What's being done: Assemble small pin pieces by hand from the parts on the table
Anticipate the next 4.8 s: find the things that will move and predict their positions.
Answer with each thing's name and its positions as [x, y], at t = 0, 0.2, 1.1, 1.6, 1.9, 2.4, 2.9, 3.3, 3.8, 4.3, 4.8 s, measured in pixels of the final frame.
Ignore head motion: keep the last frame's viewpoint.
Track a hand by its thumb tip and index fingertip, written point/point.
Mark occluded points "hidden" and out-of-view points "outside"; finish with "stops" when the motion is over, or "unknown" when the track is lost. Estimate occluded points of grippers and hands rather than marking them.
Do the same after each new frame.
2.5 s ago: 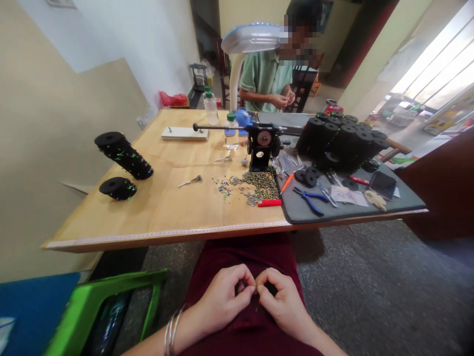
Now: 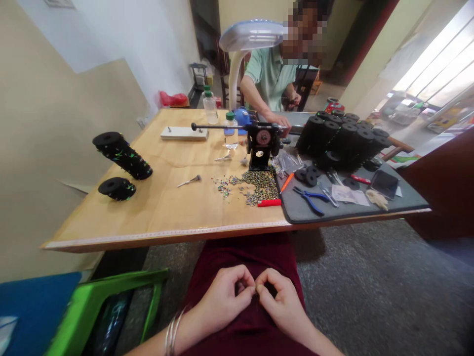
small pin piece with beads: [256, 287] [256, 287] [256, 287] [256, 287] [256, 287] [258, 285] [257, 285] [256, 285] [256, 285] [260, 279] [261, 274]
left hand: [252, 288]/[253, 293] [251, 288]/[253, 294] [251, 290]/[253, 294] [251, 290]/[253, 295] [252, 290]/[252, 295] [255, 287]/[257, 288] [254, 286]/[255, 287] [255, 285]/[253, 288] [254, 284]/[252, 287] [249, 276]/[244, 278] [254, 276]/[250, 274]
right hand: [261, 287]/[259, 295] [261, 286]/[259, 294] [261, 286]/[259, 292] [261, 286]/[259, 293] [261, 286]/[259, 292] [261, 284]/[261, 292] [261, 282]/[261, 291] [261, 285]/[258, 294] [262, 286]/[260, 293] [263, 278]/[264, 286] [263, 272]/[264, 282]

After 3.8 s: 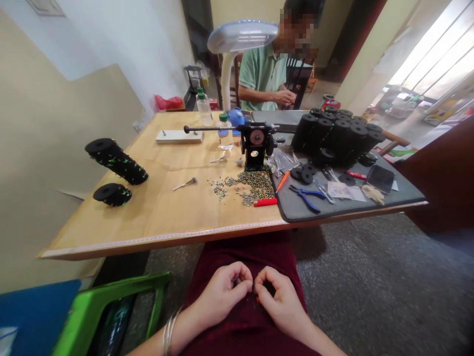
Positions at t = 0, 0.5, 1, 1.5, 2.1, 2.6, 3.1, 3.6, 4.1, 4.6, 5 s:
small pin piece with beads: [253, 285] [258, 279] [258, 273] [257, 275] [252, 274] [255, 273] [250, 270] stops
left hand: [251, 284]/[249, 287] [246, 276]/[240, 278] [251, 276]/[247, 275] [253, 274]/[248, 273] [253, 268]/[249, 272] [252, 267]/[248, 269] stops
right hand: [260, 285]/[258, 293] [260, 277]/[261, 285] [260, 272]/[261, 282] [258, 272]/[261, 282] [254, 273]/[255, 281] [257, 272]/[261, 281] [253, 271]/[257, 279] stops

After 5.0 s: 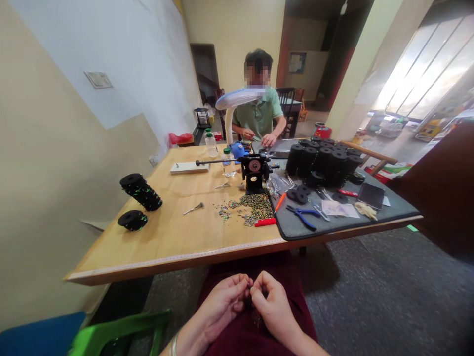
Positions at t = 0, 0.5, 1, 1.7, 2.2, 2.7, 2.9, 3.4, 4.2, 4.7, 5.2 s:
left hand: [251, 283]/[250, 286] [251, 281]/[250, 286] [252, 283]/[251, 286] [254, 284]/[250, 289] [254, 284]/[251, 292] [253, 285]/[251, 292] [253, 288]/[250, 295] [252, 290]/[251, 296] [253, 291]/[251, 297] stops
right hand: [253, 288]/[257, 295] [253, 287]/[257, 294] [252, 286]/[257, 295] [252, 288]/[255, 297] [252, 287]/[256, 297] [251, 286]/[255, 298] [253, 290]/[255, 301] [256, 294]/[258, 303] [255, 293]/[259, 303] [253, 293]/[257, 304] [257, 297]/[259, 305]

